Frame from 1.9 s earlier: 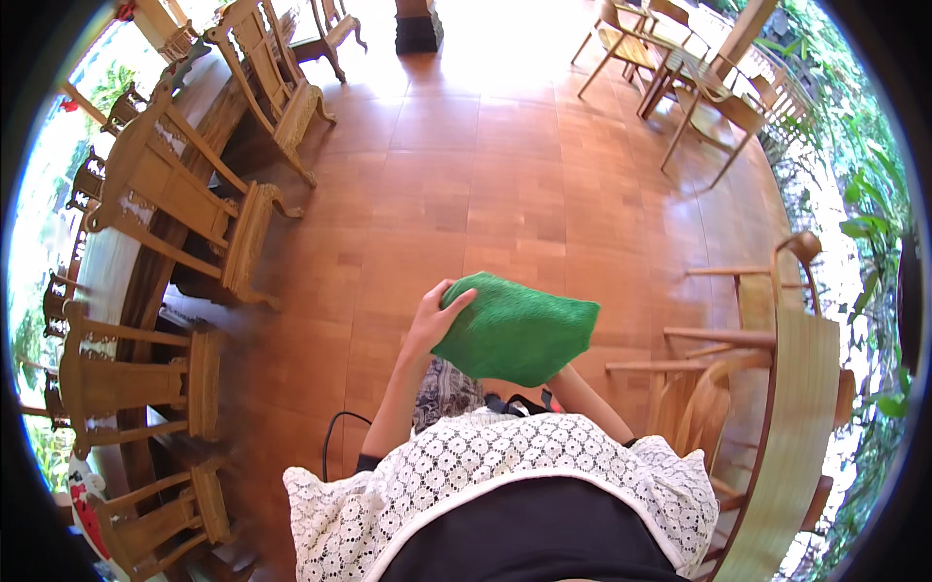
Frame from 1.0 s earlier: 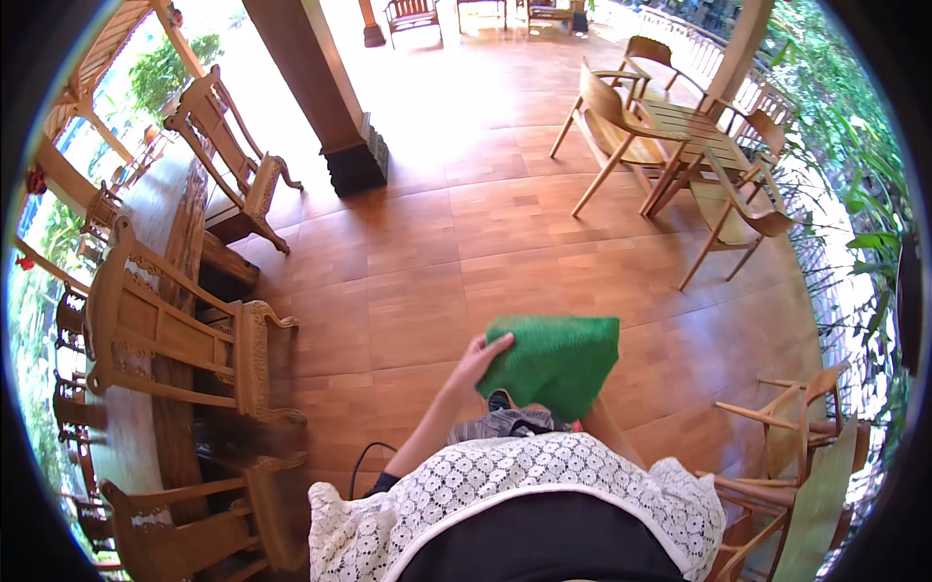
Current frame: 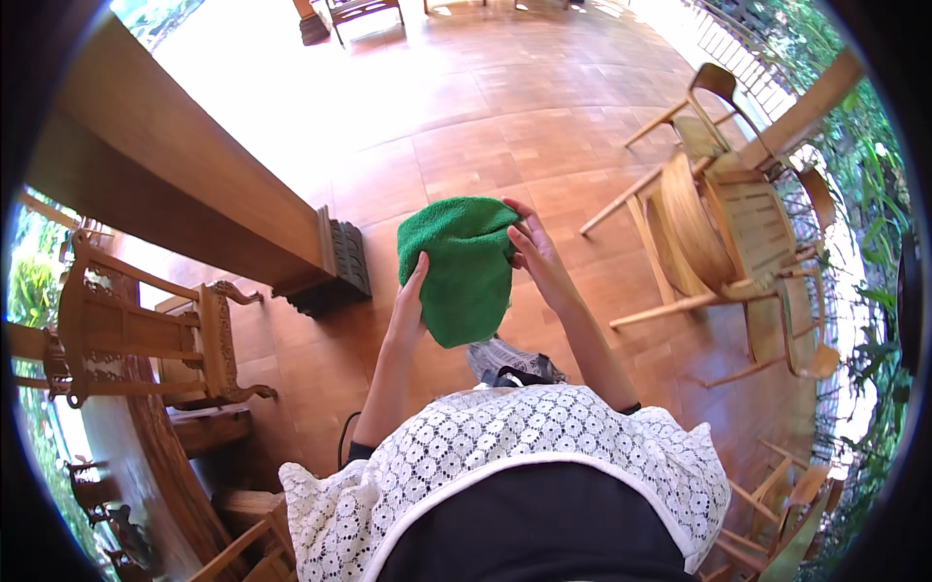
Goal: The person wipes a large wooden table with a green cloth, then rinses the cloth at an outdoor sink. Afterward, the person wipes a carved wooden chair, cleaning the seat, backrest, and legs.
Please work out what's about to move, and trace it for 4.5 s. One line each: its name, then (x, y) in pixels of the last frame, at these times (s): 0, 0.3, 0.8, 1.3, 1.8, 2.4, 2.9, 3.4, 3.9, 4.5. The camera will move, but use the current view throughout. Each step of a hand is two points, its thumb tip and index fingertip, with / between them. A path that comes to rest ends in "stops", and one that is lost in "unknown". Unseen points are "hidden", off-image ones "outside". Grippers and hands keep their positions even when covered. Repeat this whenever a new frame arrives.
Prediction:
green cloth: (459, 266) (371, 160) (343, 87) (277, 49) (221, 72) (181, 82) (143, 122) (131, 128) (112, 151) (111, 144)
left hand: (420, 254)/(439, 245) (352, 149)/(358, 149) (340, 81)/(346, 78) (268, 59)/(268, 59) (209, 91)/(212, 88) (172, 92)/(170, 93) (141, 128)/(139, 133) (127, 134)/(125, 136) (109, 158)/(109, 160) (108, 150)/(109, 151)
right hand: (506, 232)/(506, 202) (417, 110)/(414, 114) (345, 79)/(347, 90) (277, 42)/(277, 51) (221, 55)/(220, 63) (189, 69)/(189, 74) (146, 110)/(146, 114) (135, 117)/(136, 120) (114, 142)/(115, 141) (113, 136)/(115, 135)

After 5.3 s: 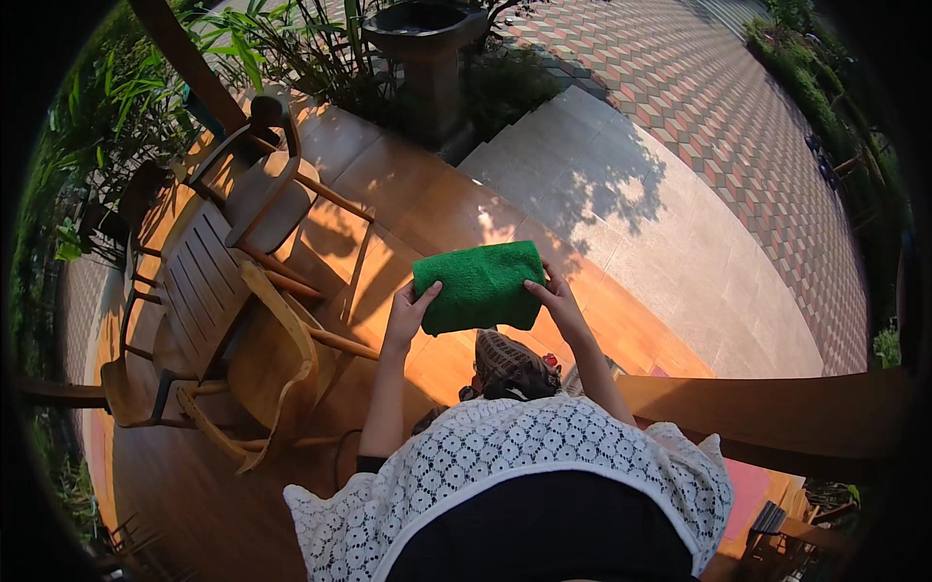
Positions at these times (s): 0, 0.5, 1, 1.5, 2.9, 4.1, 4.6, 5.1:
green cloth: (479, 287) (394, 100) (387, 32) (408, 15) (438, 33) (431, 33) (432, 35) (450, 29)
left hand: (439, 284)/(441, 277) (361, 107)/(364, 107) (371, 23)/(375, 23) (408, 8)/(411, 11) (436, 27)/(443, 28) (433, 28)/(435, 38) (433, 29)/(436, 42) (441, 31)/(445, 37)
right hand: (527, 281)/(529, 259) (428, 89)/(430, 83) (415, 34)/(420, 36) (452, 3)/outside (441, 31)/(452, 29) (454, 25)/(449, 28) (451, 27)/(446, 30) (466, 18)/(468, 18)

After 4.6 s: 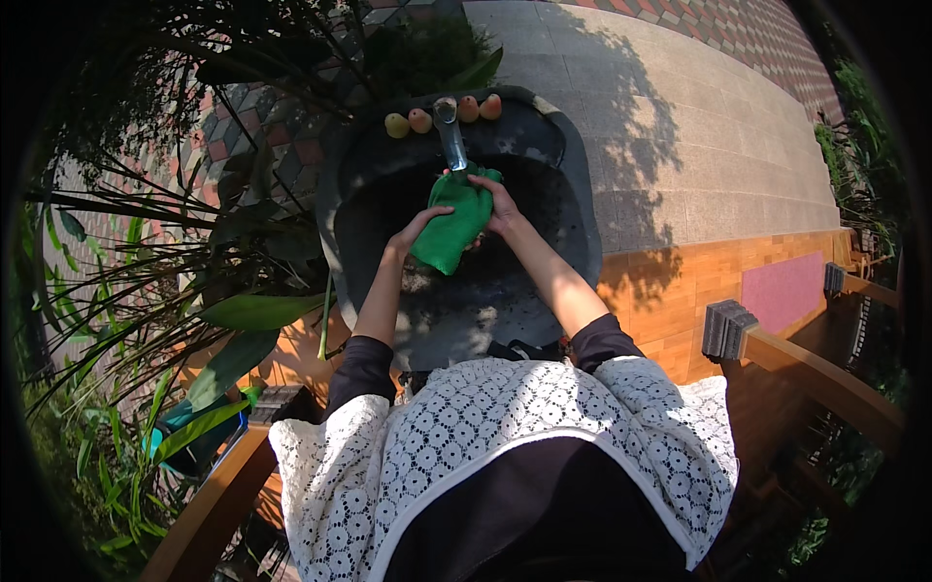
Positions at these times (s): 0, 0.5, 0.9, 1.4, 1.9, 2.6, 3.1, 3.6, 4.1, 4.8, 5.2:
green cloth: (454, 218) (479, 183) (468, 181) (488, 172) (447, 171) (450, 202) (489, 230) (474, 210) (459, 193) (459, 226) (475, 204)
left hand: (450, 211)/(465, 218) (453, 192)/(459, 186) (431, 183)/(436, 176) (440, 165)/(447, 154) (401, 173)/(404, 160) (414, 218)/(417, 208) (467, 187)/(485, 193) (444, 199)/(450, 182) (419, 196)/(428, 177) (433, 218)/(482, 223) (476, 237)/(474, 223)
right hand: (473, 175)/(453, 176) (511, 152)/(494, 136) (528, 163)/(506, 146) (552, 174)/(524, 160) (502, 177)/(482, 164) (487, 202)/(476, 187) (515, 270)/(478, 253) (526, 237)/(502, 227) (508, 195)/(472, 183) (488, 186)/(456, 193) (475, 167)/(471, 172)

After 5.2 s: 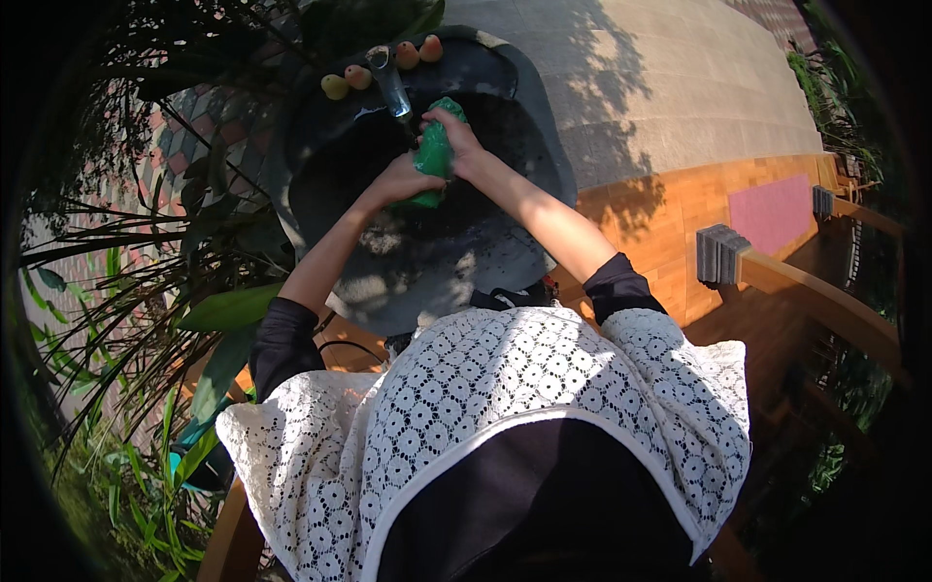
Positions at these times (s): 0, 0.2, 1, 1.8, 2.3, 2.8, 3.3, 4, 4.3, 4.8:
green cloth: (434, 151) (442, 144) (460, 159) (477, 168) (448, 156) (449, 165) (449, 148) (385, 158) (430, 132) (433, 149)
left hand: (440, 184)/(437, 171) (440, 171)/(430, 161) (466, 192)/(468, 185) (465, 159)/(475, 219) (460, 184)/(447, 185) (448, 167)/(460, 198) (456, 172)/(444, 166) (399, 177)/(403, 181) (437, 158)/(427, 157) (439, 167)/(417, 143)
right hand: (428, 113)/(425, 119) (440, 115)/(441, 120) (460, 107)/(461, 102) (545, 118)/(476, 99) (451, 109)/(451, 125) (480, 101)/(467, 125) (459, 106)/(453, 124) (398, 122)/(384, 122) (451, 92)/(446, 101) (437, 114)/(437, 124)

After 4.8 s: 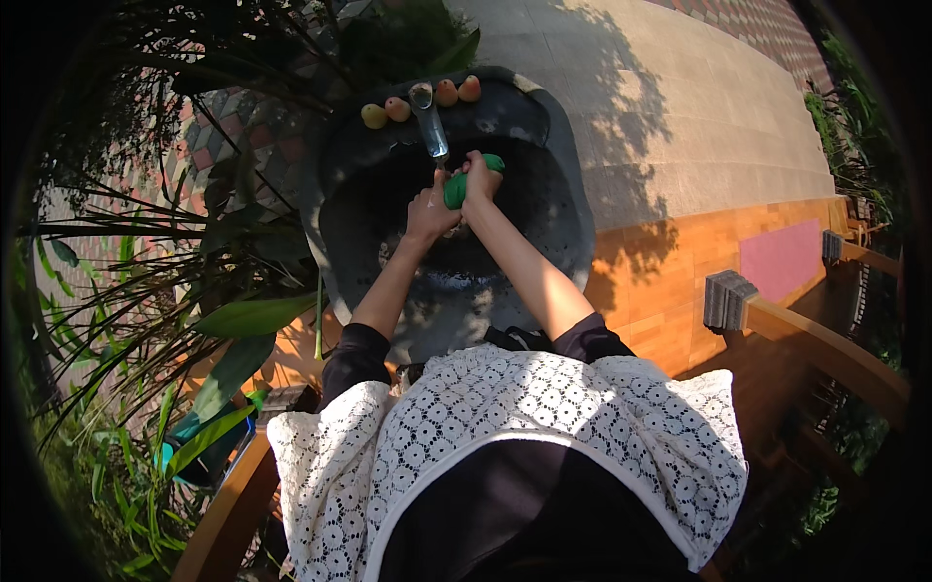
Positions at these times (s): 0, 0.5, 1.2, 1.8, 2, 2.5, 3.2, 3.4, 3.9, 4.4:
green cloth: (462, 185) (448, 229) (478, 277) (657, 373) (671, 433) (691, 451) (735, 453) (744, 457) (774, 443) (782, 462)
left hand: (466, 203)/(446, 177) (466, 246)/(463, 245) (481, 294)/(485, 283) (643, 370)/(644, 360) (667, 432)/(669, 421) (693, 444)/(688, 440) (731, 447)/(731, 439) (743, 451)/(744, 446) (776, 433)/(771, 434) (783, 458)/(782, 458)
right hand: (468, 151)/(468, 161) (413, 110)/(401, 113) (492, 230)/(484, 241) (675, 380)/(666, 364) (663, 435)/(663, 416) (681, 454)/(681, 445) (733, 460)/(726, 458) (739, 462)/(736, 456) (770, 446)/(769, 443) (774, 462)/(772, 461)

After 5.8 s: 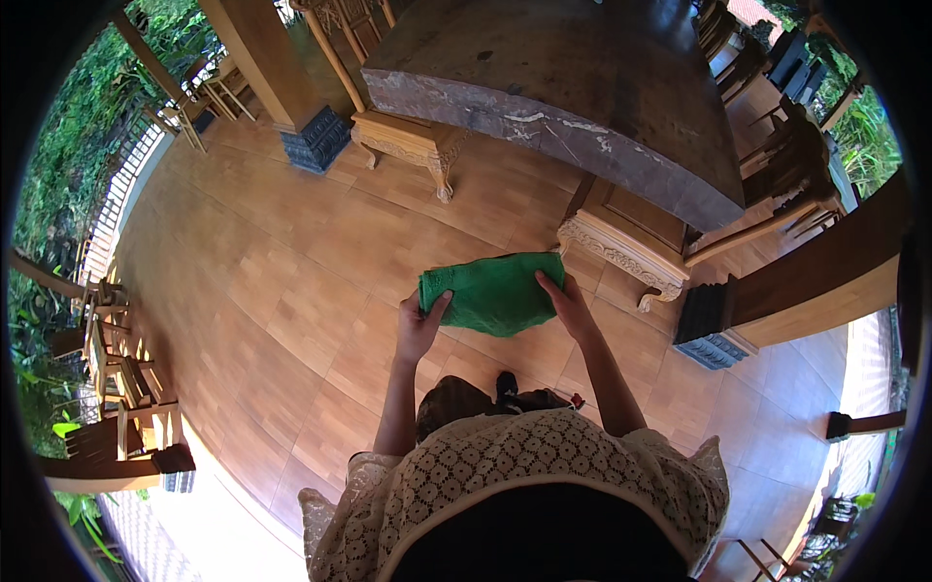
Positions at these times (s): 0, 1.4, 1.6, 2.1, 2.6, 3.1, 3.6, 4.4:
green cloth: (492, 292) (404, 55) (405, 60) (401, 51) stops
carved wooden chair: (386, 116) (386, 116) (386, 116) (363, 63) (371, 64) (370, 61) (356, 64) (351, 64)
left hand: (442, 294)/(445, 288) (407, 54)/(407, 40) (409, 63)/(413, 52) (322, 31)/(309, 26) (330, 32)/(331, 24) (327, 27)/(331, 15) (308, 42)/(312, 32) (304, 32)/(298, 32)
right hand: (536, 275)/(528, 276) (420, 47)/(431, 35) (410, 58)/(417, 49) (349, 43)/(364, 24) (322, 50)/(340, 29) (324, 49)/(340, 32) (306, 60)/(321, 43) (392, 69)/(428, 52)

